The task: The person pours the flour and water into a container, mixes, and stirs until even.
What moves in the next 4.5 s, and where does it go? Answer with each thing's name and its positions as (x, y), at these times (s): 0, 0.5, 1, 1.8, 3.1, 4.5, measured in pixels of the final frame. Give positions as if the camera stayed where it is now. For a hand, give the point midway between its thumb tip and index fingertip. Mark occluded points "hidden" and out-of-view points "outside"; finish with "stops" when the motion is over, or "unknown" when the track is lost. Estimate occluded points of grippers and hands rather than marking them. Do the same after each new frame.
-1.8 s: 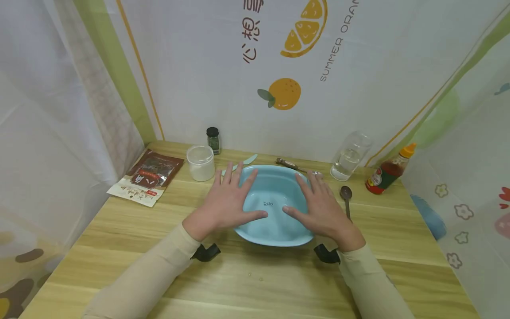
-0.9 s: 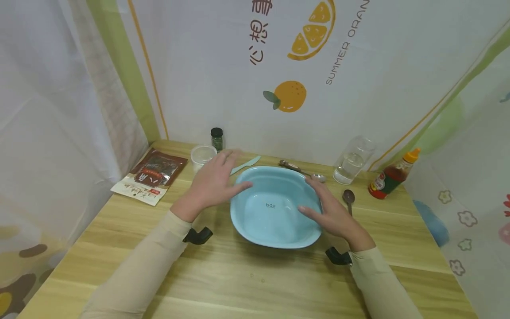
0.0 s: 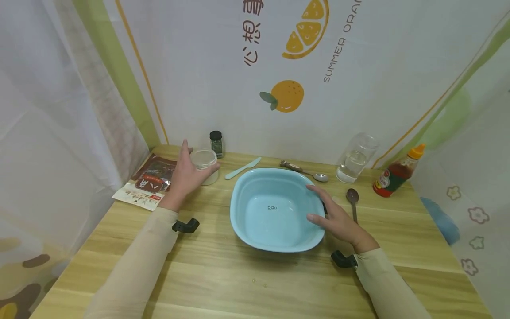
clear plastic jar of flour: (206, 167) (206, 167) (206, 167) (213, 162) (239, 162) (255, 177)
left hand: (200, 151) (201, 158) (204, 162) (212, 159) (240, 161) (257, 180)

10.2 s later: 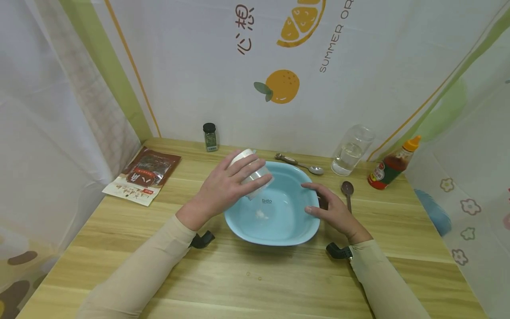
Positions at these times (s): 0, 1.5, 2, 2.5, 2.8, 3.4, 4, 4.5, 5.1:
clear plastic jar of flour: (250, 174) (250, 174) (250, 173) (250, 173) (247, 169) (228, 152) (210, 150) (202, 157) (197, 160)
left hand: (258, 179) (257, 178) (256, 176) (252, 174) (248, 168) (230, 151) (211, 143) (200, 149) (197, 152)

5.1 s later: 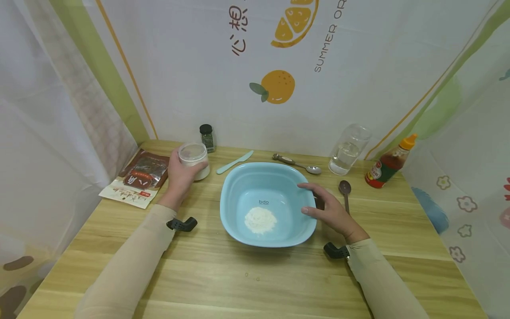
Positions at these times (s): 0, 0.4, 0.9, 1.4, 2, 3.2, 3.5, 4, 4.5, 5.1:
left hand: (194, 154) (193, 154) (192, 154) (190, 143) (207, 145) (230, 182) (233, 189) (234, 190) (234, 188) (235, 185)
right hand: (301, 197) (300, 197) (300, 197) (300, 197) (302, 195) (328, 176) (333, 170) (345, 167) (350, 163) (358, 157)

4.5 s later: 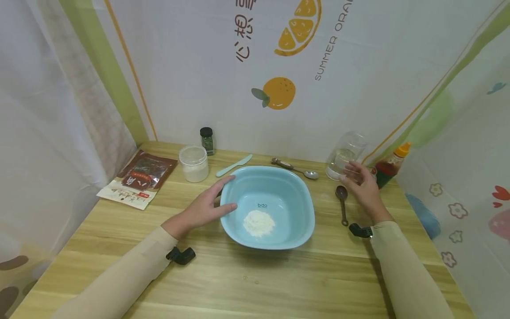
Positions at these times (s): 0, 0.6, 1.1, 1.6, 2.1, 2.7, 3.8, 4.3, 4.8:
clear water glass: (346, 156) (346, 156) (345, 156) (344, 156) (342, 157) (338, 160) (338, 168) (330, 172) (322, 176)
right hand: (347, 169) (355, 163) (350, 152) (344, 150) (341, 152) (335, 152) (333, 165) (327, 171) (321, 178)

